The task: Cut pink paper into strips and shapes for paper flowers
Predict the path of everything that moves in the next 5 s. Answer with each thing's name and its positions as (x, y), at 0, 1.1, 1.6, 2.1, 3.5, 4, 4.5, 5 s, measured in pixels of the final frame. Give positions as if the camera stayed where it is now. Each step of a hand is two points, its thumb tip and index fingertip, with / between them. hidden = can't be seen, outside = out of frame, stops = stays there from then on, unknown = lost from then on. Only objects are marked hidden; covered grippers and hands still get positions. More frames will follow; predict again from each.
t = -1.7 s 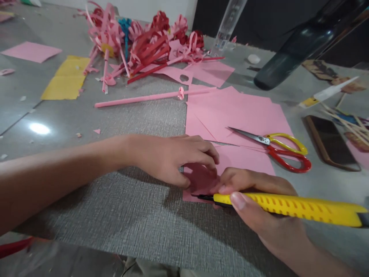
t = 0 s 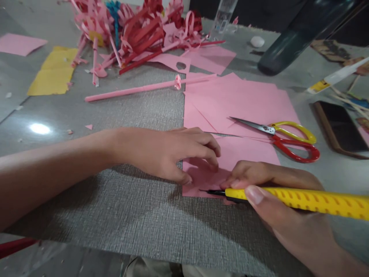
yellow utility knife: (289, 199) (295, 199) (306, 198) (314, 200) (344, 207) (344, 206) (346, 208) (337, 208)
left hand: (186, 180)/(220, 176) (188, 179)/(221, 175) (188, 179)/(220, 174) (190, 179)/(220, 175) (190, 180)/(221, 177) (189, 179)/(219, 176) (212, 203)/(217, 177) (209, 193)/(215, 175)
right hand: (239, 182)/(238, 196) (245, 184)/(246, 197) (248, 186)/(248, 194) (254, 184)/(253, 196) (265, 188)/(263, 196) (267, 188)/(261, 195) (268, 187)/(263, 198) (266, 191)/(260, 198)

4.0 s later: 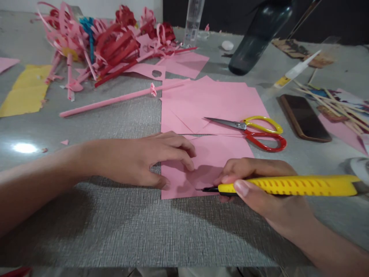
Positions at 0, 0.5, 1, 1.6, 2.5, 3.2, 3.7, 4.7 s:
yellow utility knife: (284, 186) (284, 187) (279, 188) (272, 187) (267, 187) (263, 189) (266, 189) (276, 189)
left hand: (166, 181)/(193, 174) (187, 201)/(193, 175) (185, 192)/(192, 174) (187, 194)/(191, 173) (185, 191)/(191, 173) (183, 190)/(192, 173) (183, 188)/(191, 174) (189, 200)/(194, 174)
right hand: (230, 179)/(226, 186) (230, 179)/(227, 189) (229, 182)/(225, 189) (229, 181)/(226, 188) (229, 181)/(223, 185) (230, 182)/(226, 188) (231, 183)/(227, 188) (235, 180)/(233, 189)

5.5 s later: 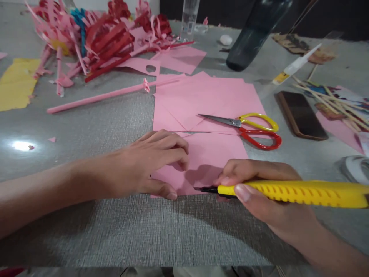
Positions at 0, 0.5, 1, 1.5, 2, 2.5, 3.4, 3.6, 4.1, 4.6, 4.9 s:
yellow utility knife: (287, 192) (295, 191) (295, 186) (291, 188) (290, 190) (287, 191) (284, 190) (283, 190) (286, 188) (283, 185) (282, 183)
right hand: (232, 184)/(228, 191) (236, 181)/(232, 189) (243, 180)/(238, 186) (240, 179)/(235, 184) (238, 182)/(230, 185) (238, 179)/(235, 187) (240, 182)/(235, 186) (242, 183)/(236, 184) (244, 181)/(239, 183) (249, 177)/(241, 181) (250, 176)/(241, 179)

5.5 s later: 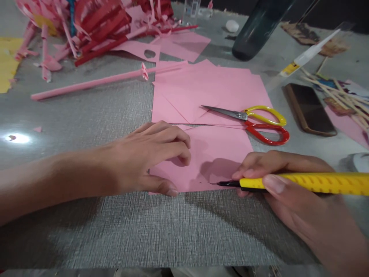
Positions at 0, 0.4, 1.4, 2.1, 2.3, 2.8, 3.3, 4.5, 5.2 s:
yellow utility knife: (300, 183) (300, 182) (317, 180) (331, 189) (335, 185) (340, 171) (345, 158) (322, 182) (320, 185)
left hand: (177, 192)/(184, 166) (176, 191)/(185, 165) (244, 232)/(248, 157) (219, 190)/(228, 185) (214, 185)/(230, 183) (225, 169)/(228, 174) (226, 159)/(226, 165) (194, 173)/(215, 172) (194, 176)/(216, 174)
right hand: (256, 174)/(249, 176) (257, 172)/(251, 179) (263, 181)/(256, 187) (273, 182)/(269, 187) (279, 183)/(274, 184) unknown

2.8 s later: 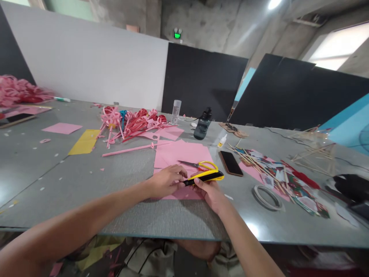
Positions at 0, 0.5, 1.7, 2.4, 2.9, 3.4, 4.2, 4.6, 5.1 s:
yellow utility knife: (208, 180) (209, 176) (205, 183) (205, 184) (207, 184) (209, 184) (212, 183) (215, 183) (218, 183)
left hand: (182, 184)/(185, 187) (181, 179)/(182, 182) (173, 192)/(182, 190) (172, 192)/(182, 191) (173, 193)/(183, 190) (173, 193)/(182, 190) (173, 194)/(180, 195) stops

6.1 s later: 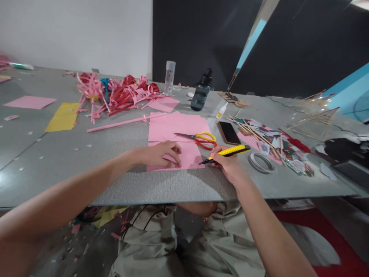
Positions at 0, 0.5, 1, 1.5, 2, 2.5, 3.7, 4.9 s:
yellow utility knife: (227, 152) (247, 153) (245, 157) (212, 170) (211, 167) (212, 166) (177, 205) (235, 172)
pink paper sheet: (182, 155) (182, 155) (182, 155) (176, 152) (174, 156) (176, 154) (184, 159) (181, 159)
left hand: (172, 165)/(179, 168) (172, 165)/(179, 168) (171, 162)/(180, 162) (184, 186)/(192, 161) (190, 215)/(202, 174) (191, 203)/(205, 179) (177, 164)/(185, 151) (177, 163)/(184, 151)
right hand: (209, 155)/(214, 156) (232, 151)/(236, 154) (227, 149)/(227, 151) (205, 166)/(202, 160) (211, 167)/(201, 160) (209, 165)/(202, 159) (187, 200)/(176, 178) (201, 162)/(196, 162)

